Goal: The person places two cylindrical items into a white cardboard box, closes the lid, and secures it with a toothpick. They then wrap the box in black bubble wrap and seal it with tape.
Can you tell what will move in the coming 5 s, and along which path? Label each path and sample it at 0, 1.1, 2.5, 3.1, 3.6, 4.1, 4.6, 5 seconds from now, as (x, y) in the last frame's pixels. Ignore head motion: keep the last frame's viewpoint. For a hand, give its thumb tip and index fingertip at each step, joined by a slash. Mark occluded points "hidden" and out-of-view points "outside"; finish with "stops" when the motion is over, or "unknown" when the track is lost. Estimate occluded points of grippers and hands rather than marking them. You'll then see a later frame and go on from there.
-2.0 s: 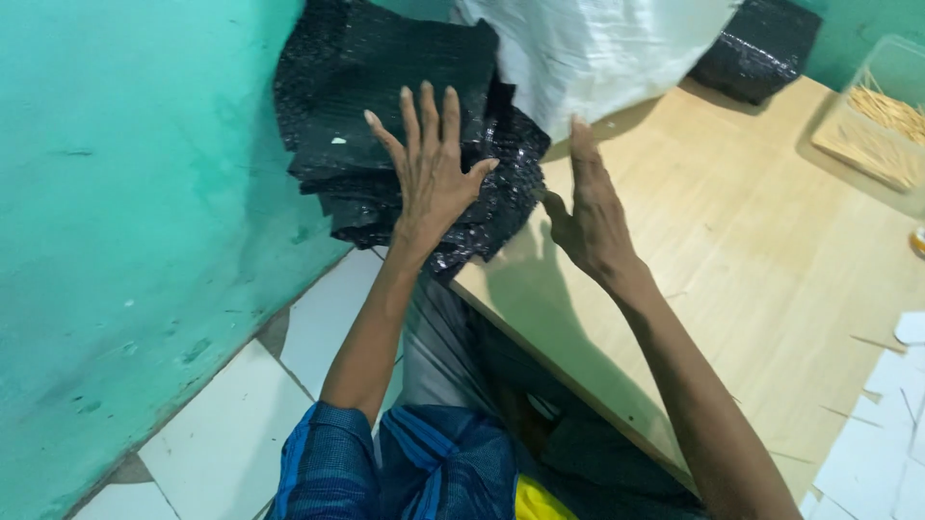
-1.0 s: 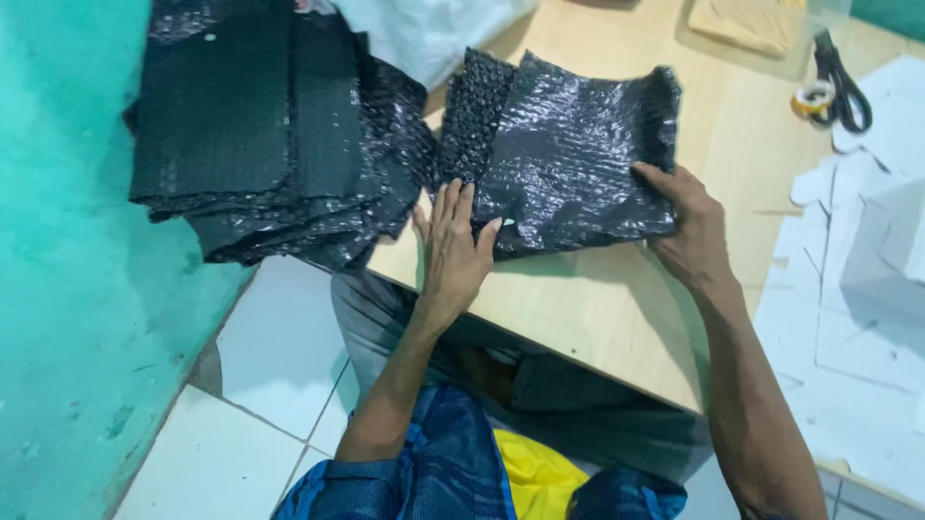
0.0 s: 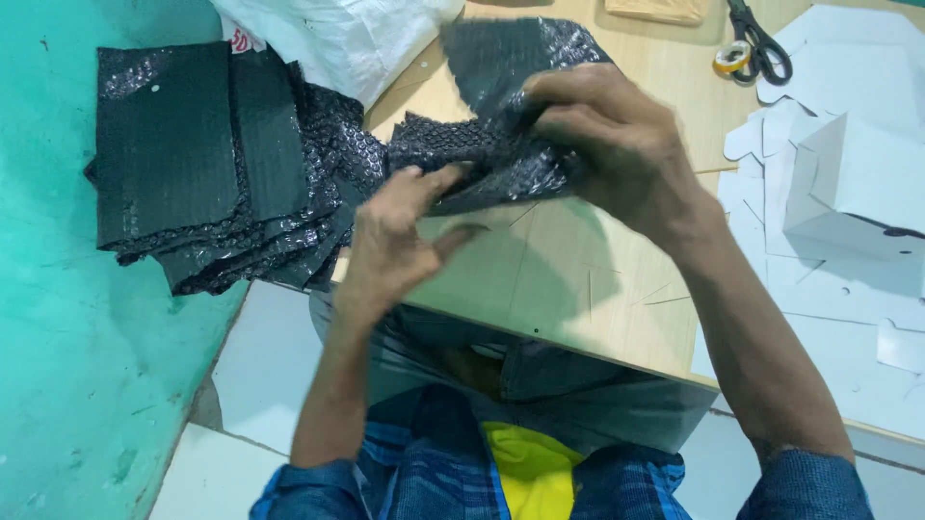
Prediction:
black bubble wrap sheet: (499, 130) (552, 192) (568, 178) (552, 200) stops
white cardboard box: (860, 188) (860, 188) (860, 188) (860, 188) (871, 199) (681, 121) (578, 150) (600, 155)
left hand: (480, 223)/(459, 167) (560, 308)/(564, 287) (519, 157)/(497, 108) (779, 148)/(769, 120) (862, 201)/(812, 154) (642, 135)/(634, 77) (556, 165)/(539, 123) (583, 168)/(558, 126)
right hand: (517, 159)/(537, 126) (780, 122)/(727, 120) (678, 186)/(694, 160) outside outside (720, 161)/(718, 134) (596, 179)/(621, 154) (629, 174)/(648, 151)

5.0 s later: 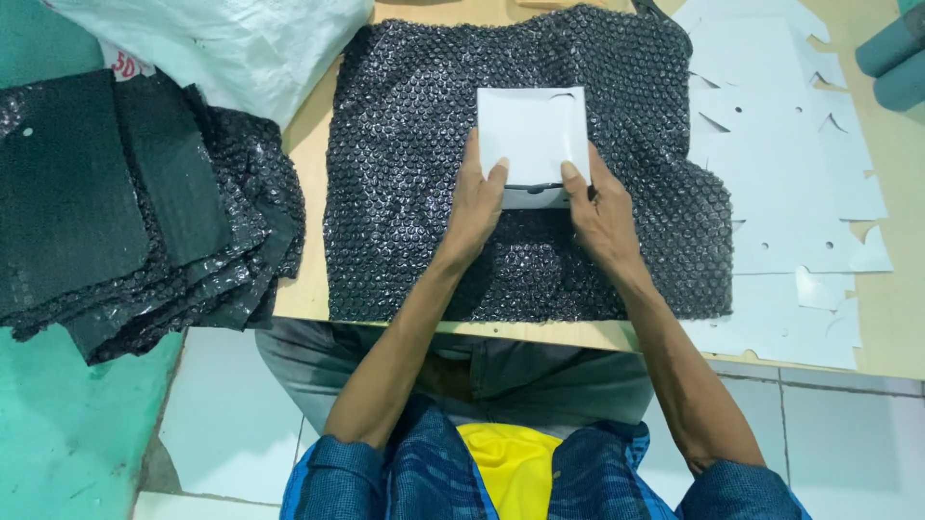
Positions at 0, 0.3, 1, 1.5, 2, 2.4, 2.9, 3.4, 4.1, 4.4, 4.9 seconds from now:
black bubble wrap sheet: (523, 217) (523, 217) (526, 221) (536, 228) (536, 228) (526, 215) (483, 177) (479, 167) (469, 170) (471, 164) (482, 165)
white cardboard box: (532, 144) (520, 145) (536, 143) (531, 144) (534, 141) (527, 145) (502, 122) hidden hidden hidden hidden
left hand: (517, 161)/(487, 120) (501, 166)/(473, 121) (515, 164)/(469, 119) (528, 213)/(473, 135) (534, 218)/(462, 128) (513, 186)/(457, 130) (405, 166)/(440, 137) (489, 182)/(435, 142) (472, 210)/(468, 217) (475, 189)/(464, 180) (476, 190)/(473, 201)
right hand: (562, 162)/(577, 136) (546, 166)/(559, 139) (711, 202)/(765, 195) (554, 211)/(574, 164) (664, 195)/(740, 158) (697, 175)/(729, 158) (495, 224)/(475, 199) (499, 107)/(509, 57) (498, 111)/(510, 69) (500, 105)/(514, 70) (554, 73)/(556, 32)

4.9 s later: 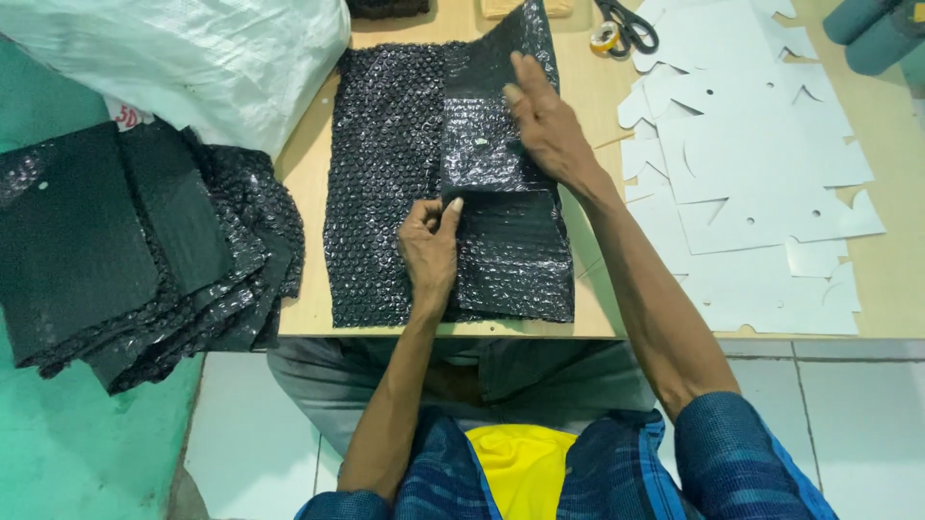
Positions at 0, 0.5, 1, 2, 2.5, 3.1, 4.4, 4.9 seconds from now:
black bubble wrap sheet: (455, 181) (444, 180) (439, 183) (441, 177) (471, 176) (487, 145) (503, 175) (510, 174)
left hand: (453, 204)/(451, 215) (454, 203)/(450, 212) (353, 196)/(345, 182) (365, 108)/(335, 70) (442, 92)/(464, 57) (504, 133)/(484, 81) (522, 149)/(491, 87) (540, 147)/(503, 91)
right hand: (510, 88)/(512, 50) (456, 163)/(464, 112) (446, 158)/(459, 113) (441, 162)/(450, 104) (468, 160)/(450, 106) (496, 82)/(497, 113) (526, 223)/(535, 240) (533, 240)/(552, 213)

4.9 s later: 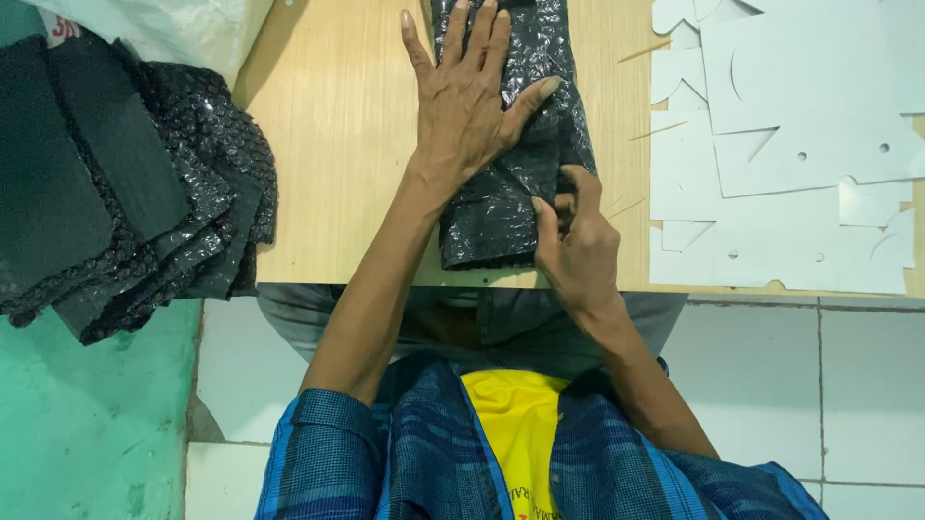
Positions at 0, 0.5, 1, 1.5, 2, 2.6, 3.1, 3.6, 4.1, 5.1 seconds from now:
black bubble wrap sheet: (513, 123) (524, 122) (532, 116) (534, 114) (532, 96) (520, 99) (518, 93) (501, 63) (489, 25) (497, 14)
left hand: (552, 86)/(507, 8) (566, 87)/(511, 3) (525, 197)/(531, 29) (516, 191)/(528, 25) (518, 189)/(532, 25) (530, 182)/(524, 26) (521, 172)/(522, 24) (525, 163)/(517, 32) (488, 130)/(508, 33) (507, 99)/(506, 46)
right hand: (538, 205)/(562, 174) (457, 250)/(465, 226) (534, 211)/(542, 212) (571, 232)/(615, 204) (526, 241)/(522, 212) (504, 265)/(482, 231) (528, 221)/(483, 218) (522, 192)/(509, 195) (543, 116)/(501, 107) (509, 137)/(506, 106)

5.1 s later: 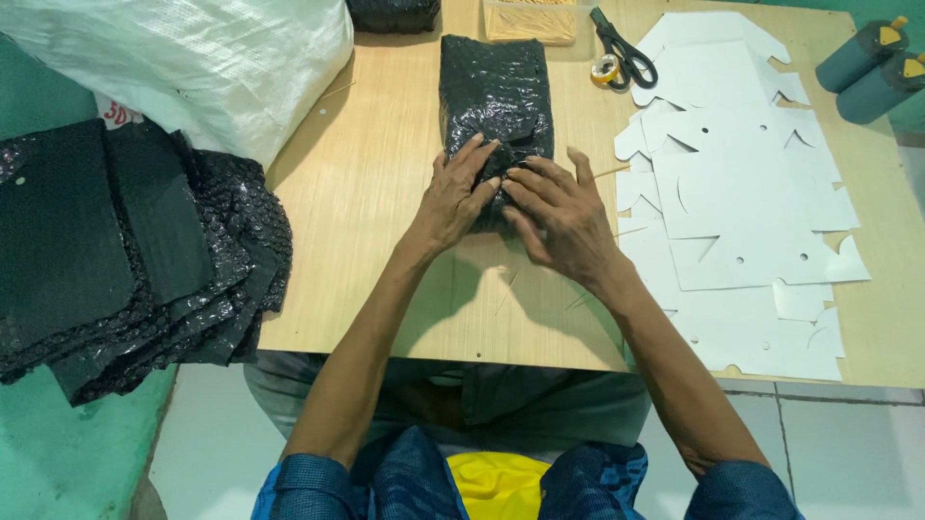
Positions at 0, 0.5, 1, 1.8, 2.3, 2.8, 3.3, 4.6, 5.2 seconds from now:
black bubble wrap sheet: (496, 123) (499, 116) (495, 125) (501, 128) (510, 134) (473, 206) (471, 218) (463, 203) (479, 202)
left hand: (500, 183)/(500, 145) (470, 166)/(423, 135) (463, 146)/(437, 116) (426, 119)/(396, 123) (426, 114)/(410, 120) (421, 124)/(433, 91) (435, 122)/(432, 102) (453, 157)/(435, 87) (453, 202)/(439, 87)
right hand: (503, 210)/(502, 187) (471, 216)/(473, 175) (485, 224)/(472, 181) (498, 168)/(486, 161) (504, 178)/(506, 148) (413, 282)/(395, 245) (481, 203)/(489, 169) (473, 244)/(479, 239) (520, 252)/(520, 223)

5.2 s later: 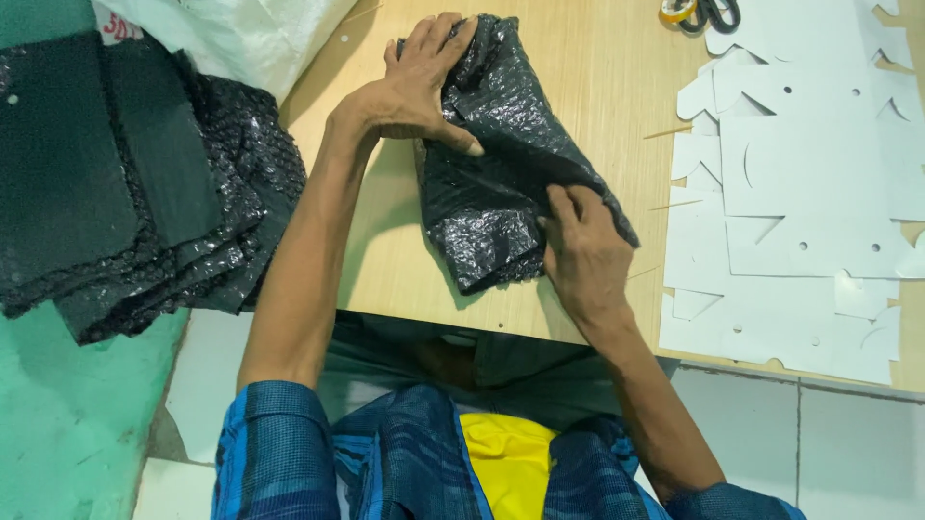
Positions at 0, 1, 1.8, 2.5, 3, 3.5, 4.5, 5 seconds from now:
black bubble wrap sheet: (509, 159) (512, 158) (519, 157) (503, 162) (504, 164) (511, 160) (514, 149) (519, 137)
left hand: (480, 156)/(475, 18) (482, 150)/(477, 18) (490, 149)/(477, 17) (494, 127)/(474, 20) (499, 140)/(475, 18) (493, 157)/(476, 18) (491, 156)/(488, 25) (497, 171)/(500, 32)
right hand: (547, 218)/(552, 187) (605, 195)/(593, 191) (612, 179)/(608, 176) (529, 249)/(517, 226) (497, 252)/(471, 238) (505, 276)/(491, 235) (518, 261)/(508, 238) (557, 202)/(579, 234)

